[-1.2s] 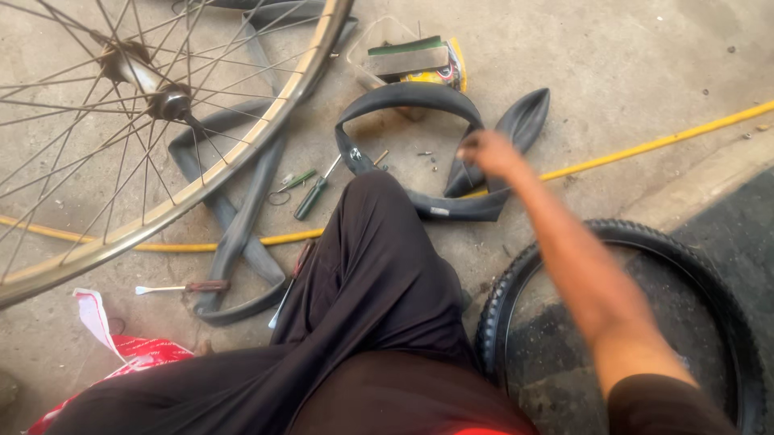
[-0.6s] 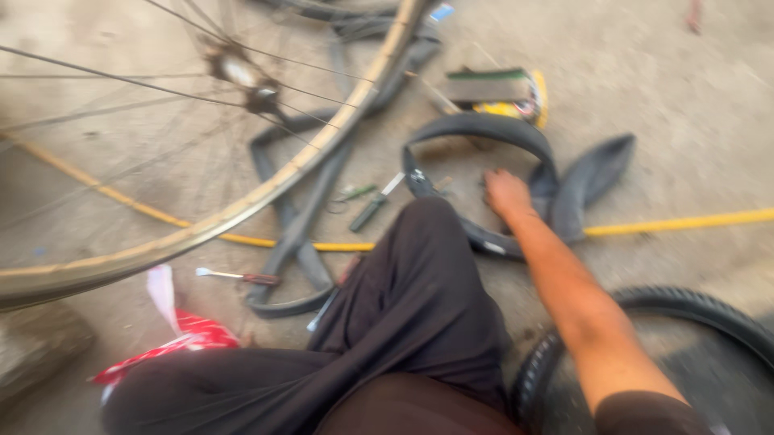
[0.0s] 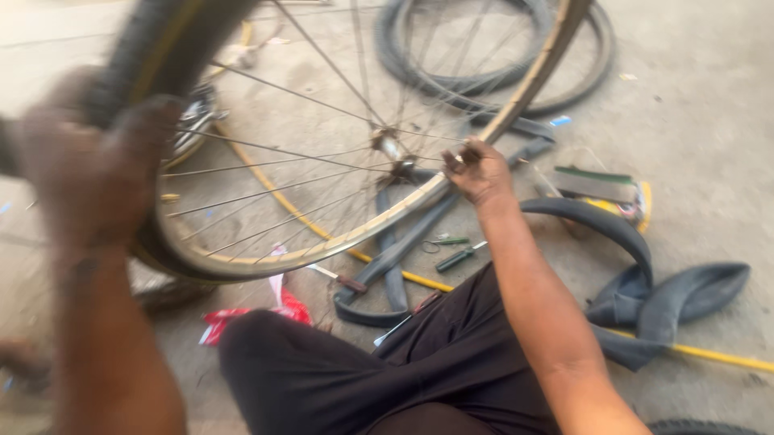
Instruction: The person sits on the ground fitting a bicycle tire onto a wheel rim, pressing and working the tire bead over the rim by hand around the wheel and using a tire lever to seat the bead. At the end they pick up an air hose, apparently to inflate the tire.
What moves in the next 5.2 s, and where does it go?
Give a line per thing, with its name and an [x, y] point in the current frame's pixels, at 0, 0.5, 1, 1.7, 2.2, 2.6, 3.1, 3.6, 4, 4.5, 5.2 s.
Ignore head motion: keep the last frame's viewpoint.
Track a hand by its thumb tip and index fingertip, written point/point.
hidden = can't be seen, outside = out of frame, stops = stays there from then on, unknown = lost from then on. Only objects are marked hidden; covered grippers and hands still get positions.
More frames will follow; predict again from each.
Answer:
spoked bicycle wheel with black tire: [389, 145] [353, 197] [377, 123] [390, 101] [383, 101] [387, 101] [391, 98] [406, 91] [445, 78] [429, 77] [436, 73]
left hand: [165, 103]/[146, 93] [196, 192]/[166, 185] [269, 157]/[239, 138] [267, 88]/[268, 114] [259, 97]/[247, 99] [265, 96]/[251, 96] [271, 85]/[254, 86] [341, 65]/[326, 114] [395, 39]/[373, 63] [388, 45]/[358, 72] [392, 48]/[358, 54]
right hand: [470, 134]/[468, 141] [466, 110]/[466, 105] [544, 32]/[534, 22] [374, 211]/[373, 206] [375, 208]/[375, 206] [371, 217]/[368, 210] [372, 213]/[376, 215] [368, 203]/[369, 199] [357, 193]/[355, 189] stops

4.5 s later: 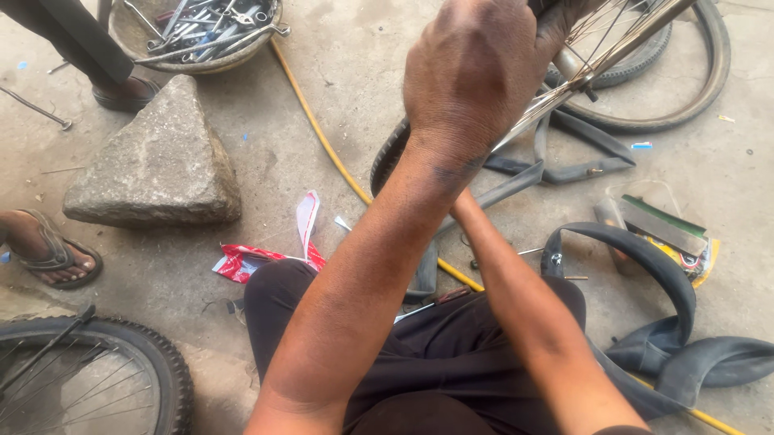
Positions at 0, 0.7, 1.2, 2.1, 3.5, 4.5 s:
spoked bicycle wheel with black tire: [564, 65] [574, 62] [558, 61] [549, 57] [558, 56] [558, 52]
left hand: [582, 18]/[518, 40] [579, 23]/[528, 18] [551, 22]/[505, 27] [529, 2]/[477, 33] outside/[506, 3] outside
right hand: [412, 160]/[410, 155] [413, 164]/[413, 161] [437, 165]/[438, 165] [423, 173]/[429, 170] [417, 164]/[415, 152] [411, 172]/[416, 150]

